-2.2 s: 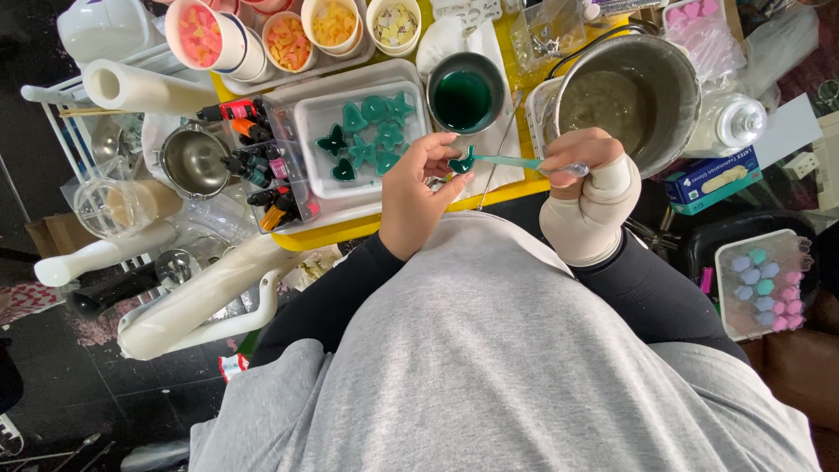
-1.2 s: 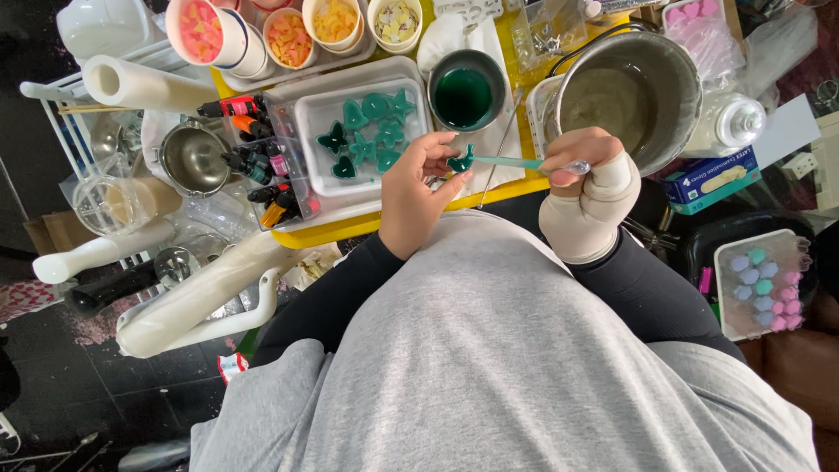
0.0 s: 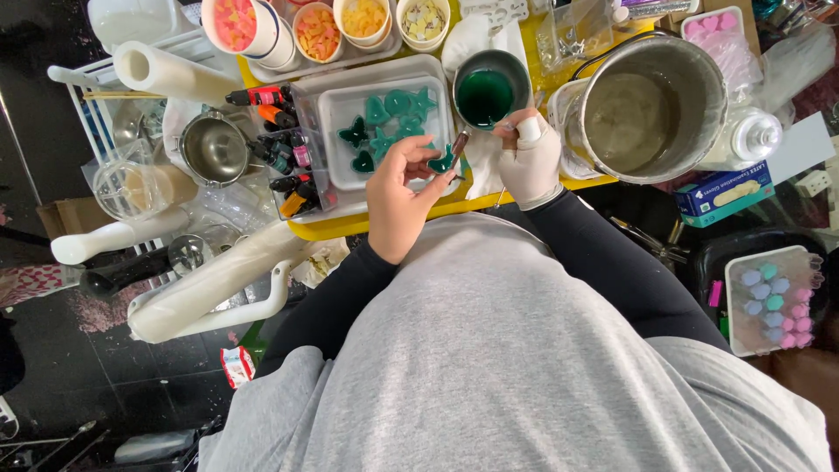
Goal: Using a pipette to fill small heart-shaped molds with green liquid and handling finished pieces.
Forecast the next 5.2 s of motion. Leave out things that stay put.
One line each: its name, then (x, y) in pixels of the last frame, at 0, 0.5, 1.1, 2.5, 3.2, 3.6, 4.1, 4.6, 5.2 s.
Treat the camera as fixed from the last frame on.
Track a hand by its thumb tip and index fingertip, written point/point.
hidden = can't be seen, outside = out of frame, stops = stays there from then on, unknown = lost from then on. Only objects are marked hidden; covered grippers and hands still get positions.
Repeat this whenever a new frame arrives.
small green silicone mold: (442, 161) (441, 160) (445, 159) (464, 152) (470, 156) stops
plastic pipette: (502, 123) (503, 123) (505, 123) (588, 137) (556, 161) stops
left hand: (449, 174)/(429, 138) (449, 173)/(429, 136) (452, 173)/(432, 137) (471, 166)/(455, 128) (479, 170)/(461, 130) stops
right hand: (509, 131)/(508, 128) (509, 125)/(514, 122) (513, 138)/(517, 127) (641, 163)/(639, 142) (593, 173)/(598, 154) (593, 174)/(597, 157) (589, 174)/(597, 157) (583, 165)/(591, 161) (577, 157)/(588, 158)

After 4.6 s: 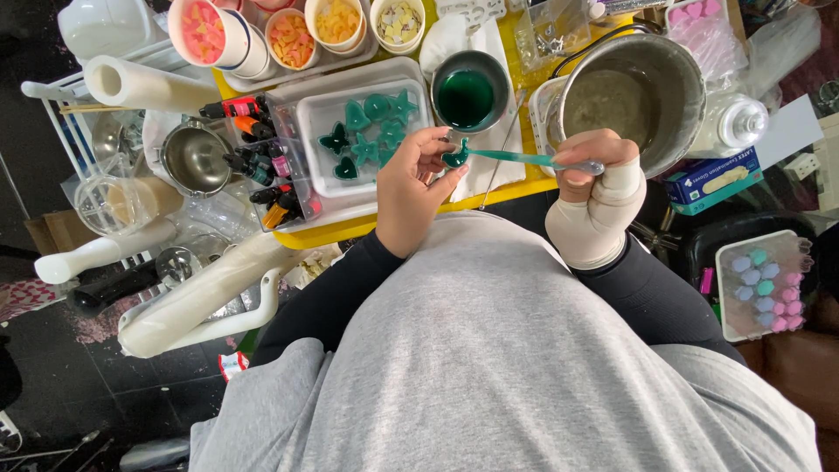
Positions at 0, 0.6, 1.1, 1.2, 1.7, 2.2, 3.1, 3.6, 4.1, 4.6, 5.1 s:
small green silicone mold: (456, 156) (458, 157) (457, 158) (457, 157) (456, 159) (457, 158) (471, 171) (473, 181) stops
plastic pipette: (536, 159) (533, 157) (534, 156) (533, 156) (533, 160) (532, 154) (623, 130) (634, 160) (620, 170) stops
left hand: (464, 170)/(446, 132) (465, 172)/(447, 132) (465, 172)/(447, 132) (465, 172)/(447, 132) (464, 172)/(447, 134) (464, 172)/(446, 132) (473, 189)/(456, 121) (477, 201)/(453, 125) stops
right hand: (566, 165)/(574, 159) (560, 157)/(571, 157) (558, 157)/(567, 157) (559, 156)/(568, 156) (559, 157)/(569, 159) (555, 156)/(566, 156) (726, 129)/(686, 124) (740, 174)/(708, 146) (707, 190)/(698, 156) (705, 187)/(688, 159) (695, 192)/(689, 154)

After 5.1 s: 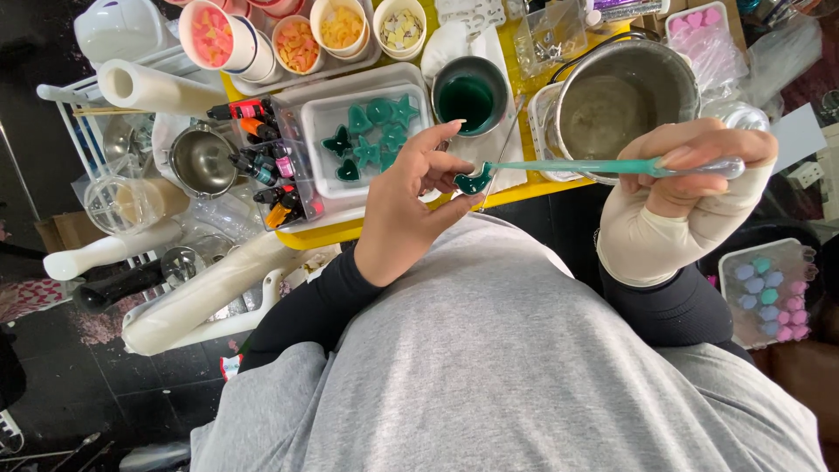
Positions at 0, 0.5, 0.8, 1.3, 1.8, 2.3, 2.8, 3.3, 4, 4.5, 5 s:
small green silicone mold: (473, 180) (465, 178) (452, 178) (436, 176) (441, 172) (442, 171) (440, 170) (441, 163) (462, 166) stops
plastic pipette: (619, 167) (609, 148) (489, 127) (485, 118) (484, 118) (485, 122) (489, 122) (511, 120) (624, 143) (594, 167) (594, 166)
left hand: (478, 200)/(454, 124) (470, 197)/(444, 124) (459, 196)/(430, 125) (444, 191)/(411, 127) (449, 187)/(419, 121) (451, 189)/(419, 122) (449, 187)/(417, 121) (450, 178)/(418, 115) (470, 183)/(442, 114) stops
right hand: (697, 190)/(692, 153) (669, 172)/(671, 146) (503, 130)/(510, 123) (496, 124)/(495, 118) (494, 126)/(494, 121) (498, 131)/(496, 124) (502, 133)/(502, 122) (526, 138)/(531, 127) (734, 143)/(699, 133) (660, 195)/(661, 162) (660, 198)/(668, 157)

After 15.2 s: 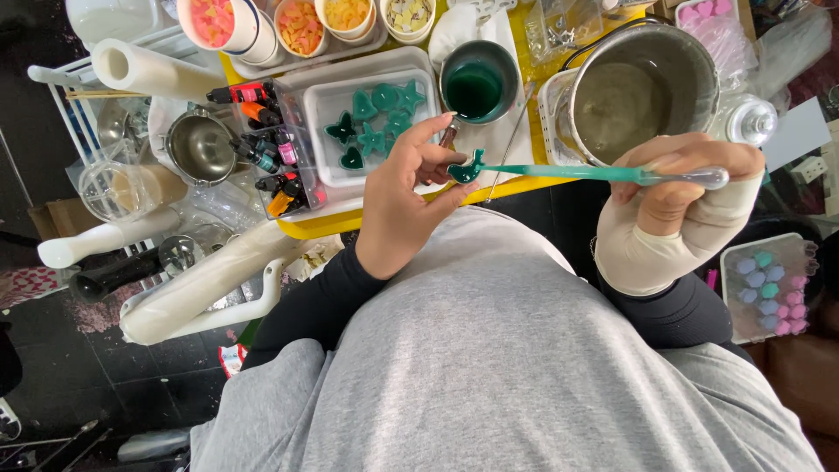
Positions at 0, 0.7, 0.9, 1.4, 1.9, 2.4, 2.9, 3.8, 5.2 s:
plastic pipette: (603, 173) (608, 171) (595, 169) (613, 171) (612, 164) (600, 167) (588, 163) (571, 155) (568, 155)
right hand: (674, 194)/(671, 162) (680, 192)/(681, 158) (668, 196)/(667, 168) (688, 198)/(689, 160) (691, 187)/(689, 157) (685, 178)/(671, 161) (668, 167)/(652, 154) (656, 151)/(635, 146) (650, 154)/(630, 146)

